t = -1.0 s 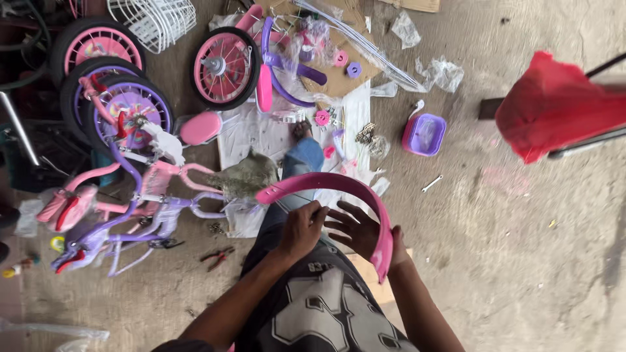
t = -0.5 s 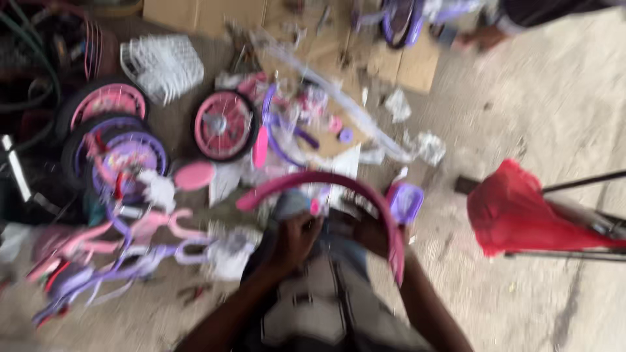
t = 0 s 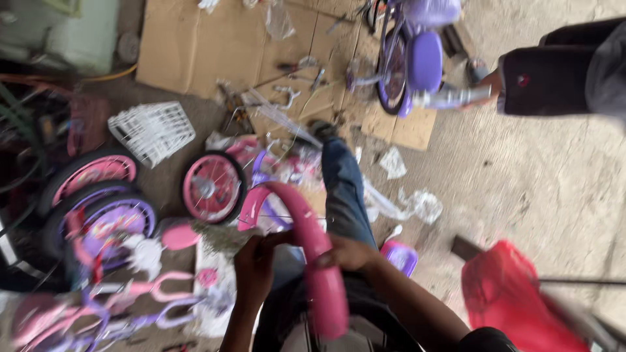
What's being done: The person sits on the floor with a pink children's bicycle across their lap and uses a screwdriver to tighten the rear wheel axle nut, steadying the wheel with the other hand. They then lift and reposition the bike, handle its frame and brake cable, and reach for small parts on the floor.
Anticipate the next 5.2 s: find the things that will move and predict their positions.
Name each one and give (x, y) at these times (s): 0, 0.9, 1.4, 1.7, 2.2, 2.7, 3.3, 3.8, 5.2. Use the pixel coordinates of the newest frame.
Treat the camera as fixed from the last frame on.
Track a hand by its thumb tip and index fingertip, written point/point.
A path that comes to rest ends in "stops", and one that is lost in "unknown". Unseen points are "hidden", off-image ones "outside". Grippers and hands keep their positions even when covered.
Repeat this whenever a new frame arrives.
pink bicycle fender with wire stay: (309, 230) (326, 157) (327, 155) (332, 160) (339, 195) (348, 263) (344, 243) (327, 223) (309, 196)
left hand: (269, 241)/(273, 243) (308, 179)/(310, 180) (323, 186)/(322, 183) (333, 179)/(327, 178) (329, 207)/(331, 197) (343, 275)/(343, 267) (345, 268)/(345, 261) (330, 252)/(318, 248) (321, 214)/(318, 210)
right hand: (317, 264)/(298, 246) (329, 143)/(311, 160) (335, 126)/(311, 151) (342, 135)/(315, 160) (332, 179)/(321, 196) (333, 256)/(332, 260) (336, 234)/(336, 247) (334, 238)/(340, 244) (331, 202)/(322, 189)

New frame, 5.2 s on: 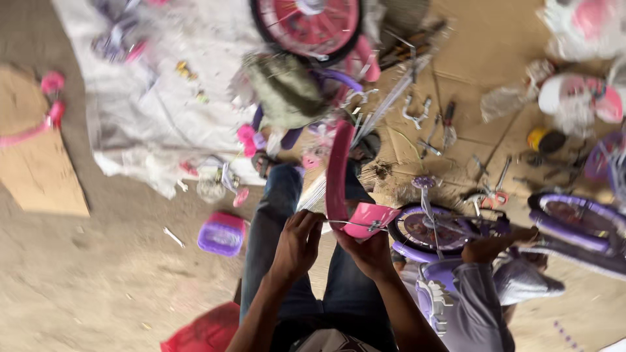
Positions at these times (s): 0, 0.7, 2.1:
pink bicycle fender with wire stay: (338, 200) (136, 251) (36, 155)
left hand: (319, 224)/(324, 220) (85, 281)/(105, 252) outside/(17, 153)
right hand: (336, 234)/(345, 213) (143, 286)/(153, 252) (24, 194)/(44, 167)

